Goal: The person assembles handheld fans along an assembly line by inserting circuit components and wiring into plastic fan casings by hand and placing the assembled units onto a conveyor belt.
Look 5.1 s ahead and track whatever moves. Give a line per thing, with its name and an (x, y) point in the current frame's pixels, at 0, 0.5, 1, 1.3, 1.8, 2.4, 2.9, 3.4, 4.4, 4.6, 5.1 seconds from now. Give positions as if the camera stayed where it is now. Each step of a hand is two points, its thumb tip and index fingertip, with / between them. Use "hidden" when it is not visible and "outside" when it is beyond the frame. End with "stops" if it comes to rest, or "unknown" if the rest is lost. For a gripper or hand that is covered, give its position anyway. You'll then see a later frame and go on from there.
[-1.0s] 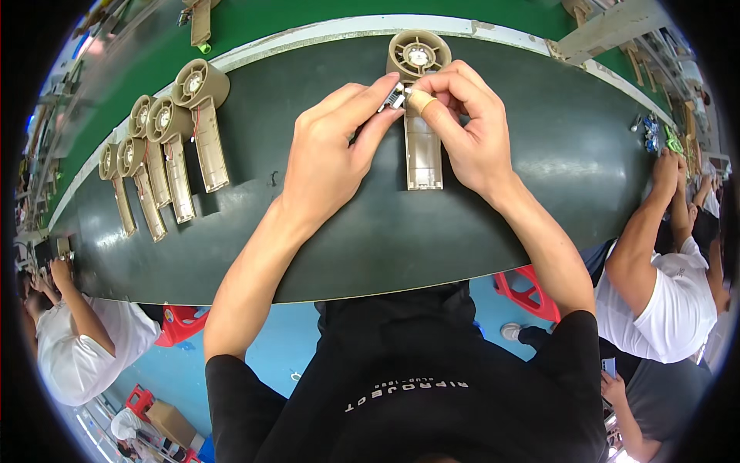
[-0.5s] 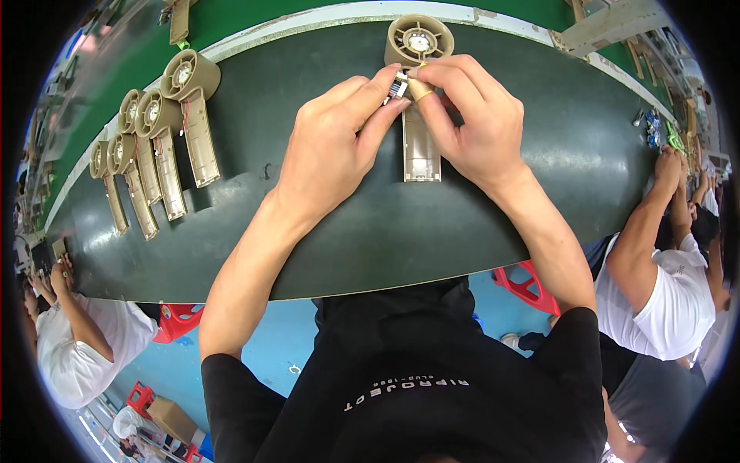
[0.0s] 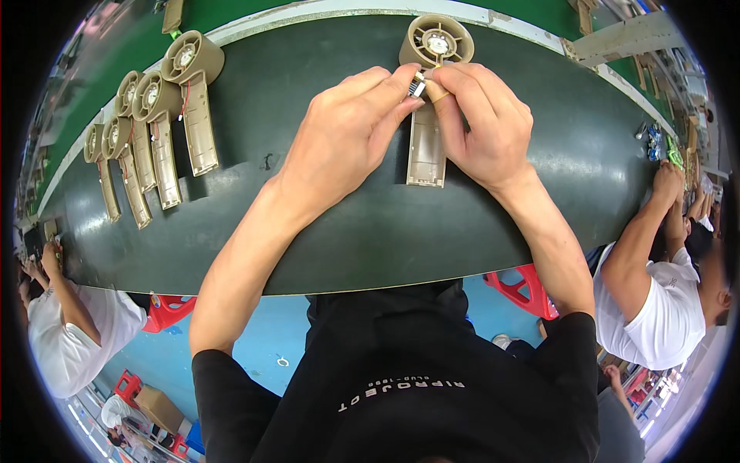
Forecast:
tan plastic fan casing: (430, 106) (430, 106) (389, 11) outside outside stops
circuit board with green battery: (416, 86) (426, 87) (360, 1) outside outside stops
tan plastic fan casing: hidden hidden outside outside outside (462, 56) (462, 100) stops
circuit board with green battery: hidden hidden hidden hidden (620, 157) (613, 132) (598, 94) (558, 78) (422, 55) (439, 66) (457, 70)
left hand: (409, 105)/(420, 67) (408, 109)/(424, 72) (350, 24)/outside outside outside (430, 104)/(410, 123) (493, 98)/(480, 92) (396, 61)/(401, 51) (412, 62)/(423, 67) (417, 81)/(420, 58) (430, 89)/(431, 57)
right hand: (436, 85)/(436, 75) (434, 84)/(434, 75) (469, 64)/(470, 42) (440, 67)/(440, 50) (442, 61)/(441, 50) (629, 127)/(631, 125) (582, 126)/(584, 114) (495, 71)/(487, 55) (447, 74)/(452, 62) (446, 75)/(455, 65) (455, 73)/(460, 64)

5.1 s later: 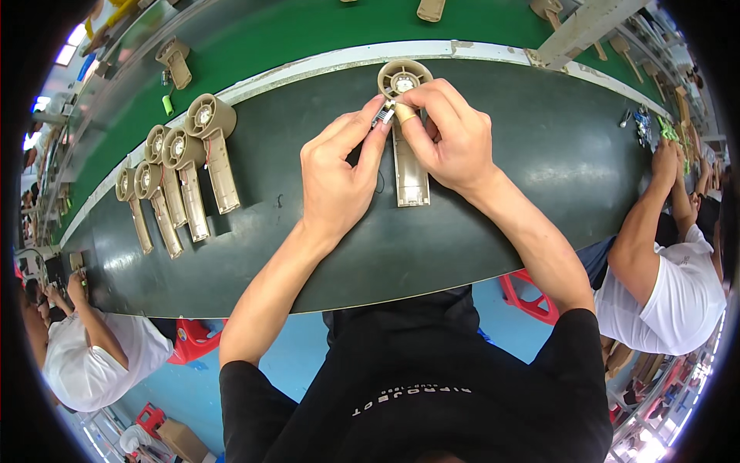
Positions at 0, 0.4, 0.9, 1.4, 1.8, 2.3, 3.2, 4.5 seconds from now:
tan plastic fan casing: (408, 134) (408, 134) (408, 134) (408, 134) (399, 122) (224, 20) (195, 49) (195, 49)
circuit board with green battery: (384, 115) (383, 112) (387, 114) (391, 114) (375, 108) (211, 28) (180, 51) (180, 51)
tan plastic fan casing: outside outside outside outside outside outside (323, 23) (383, 105)
circuit board with green battery: hidden hidden hidden hidden (596, 160) (596, 160) (596, 160) (359, 102)
left hand: (383, 128)/(381, 100) (384, 126)/(382, 100) (385, 126)/(386, 100) (385, 127)/(390, 102) (392, 137)/(378, 93) (223, 17)/(209, 19) (323, 65)/(302, 37) (385, 118)/(380, 103)
right hand: (403, 110)/(405, 101) (402, 110)/(406, 102) (406, 110)/(405, 100) (407, 110)/(403, 99) (428, 92)/(427, 79) (414, 109)/(416, 94) (609, 143)/(620, 138) (404, 105)/(390, 90)

